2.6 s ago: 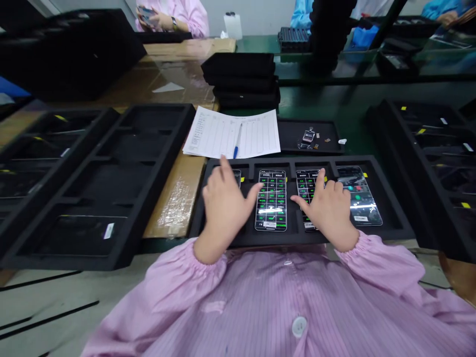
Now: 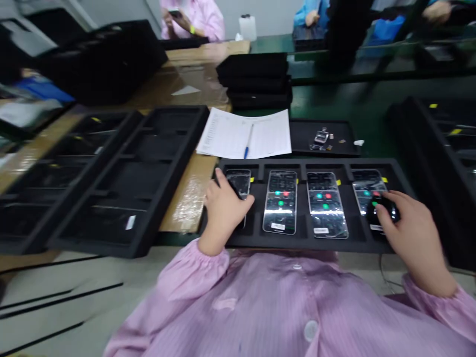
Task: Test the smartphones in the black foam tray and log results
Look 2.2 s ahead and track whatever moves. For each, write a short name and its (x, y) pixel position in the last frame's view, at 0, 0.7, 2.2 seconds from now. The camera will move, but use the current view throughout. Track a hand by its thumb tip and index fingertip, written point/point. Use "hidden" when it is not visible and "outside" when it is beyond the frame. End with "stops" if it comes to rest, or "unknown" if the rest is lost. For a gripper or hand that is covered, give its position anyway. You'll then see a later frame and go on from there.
left hand: (247, 194)/(215, 168) (250, 187)/(217, 165) (237, 217)/(244, 200)
right hand: (374, 206)/(375, 193) (376, 203)/(373, 189) (331, 215)/(320, 201)

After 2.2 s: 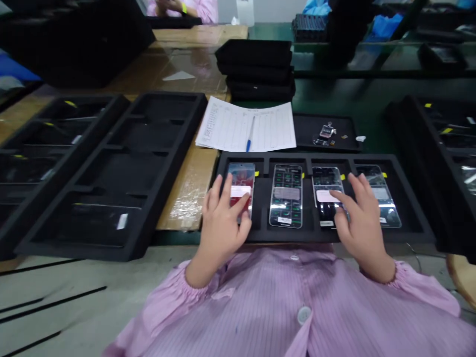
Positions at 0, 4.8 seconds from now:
left hand: (243, 212)/(250, 195) (454, 197)/(443, 206)
right hand: (340, 209)/(328, 196) (437, 243)/(442, 226)

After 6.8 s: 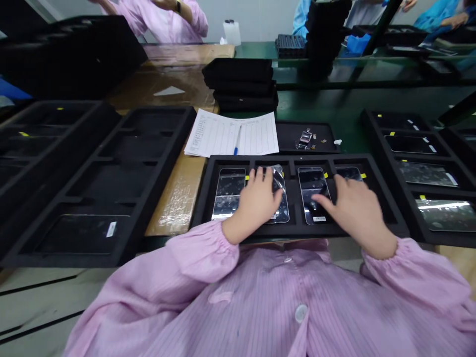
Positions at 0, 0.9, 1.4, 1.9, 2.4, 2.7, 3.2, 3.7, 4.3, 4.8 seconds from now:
left hand: (274, 188)/(265, 167) (277, 198)/(270, 176) (251, 191)/(254, 174) (200, 204)/(201, 184) (198, 196)/(201, 175) (210, 185)/(219, 176) (231, 195)/(238, 182) (228, 195)/(232, 182) (226, 203)/(231, 185) (223, 208)/(229, 191)
right hand: (315, 194)/(339, 179) (327, 200)/(334, 182) (331, 188)/(333, 175) (386, 191)/(386, 180) (346, 187)/(334, 176) (308, 189)/(295, 180) (295, 192)/(284, 181) (288, 199)/(276, 183) (287, 207)/(274, 192) (289, 215)/(275, 210)

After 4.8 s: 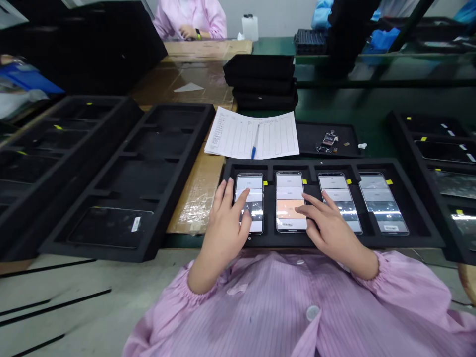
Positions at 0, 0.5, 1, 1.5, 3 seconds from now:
left hand: (244, 208)/(249, 191) (243, 217)/(249, 199) (248, 223)/(254, 201) (257, 213)/(271, 192) (225, 200)/(231, 181)
right hand: (312, 220)/(297, 214) (352, 216)/(338, 208) (352, 195)/(340, 183) (365, 210)/(348, 205) (389, 196)/(374, 186)

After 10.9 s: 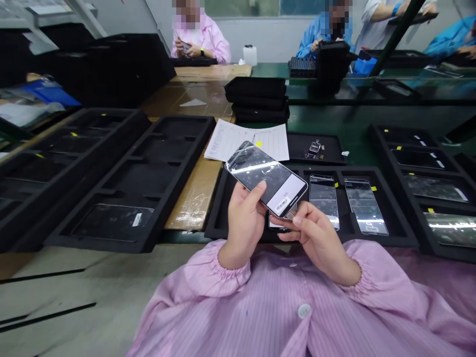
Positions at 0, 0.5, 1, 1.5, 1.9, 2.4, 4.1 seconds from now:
smartphone with white label: (266, 179) (261, 175) (243, 199) stops
smartphone with white label: (277, 222) (277, 222) (277, 222) (289, 198) (285, 180) (282, 177) (289, 199)
left hand: (267, 181)/(259, 177) (264, 180)/(256, 171) (242, 194)/(237, 181) (289, 203)/(272, 181) (281, 186)/(271, 174) (277, 182)/(264, 173) (285, 204)/(281, 182)
right hand: (289, 215)/(300, 225) (279, 213)/(286, 218) (320, 157)/(322, 157) (324, 171)/(323, 172) (311, 214)/(312, 212) (305, 211)/(307, 215) (324, 145)/(321, 145)

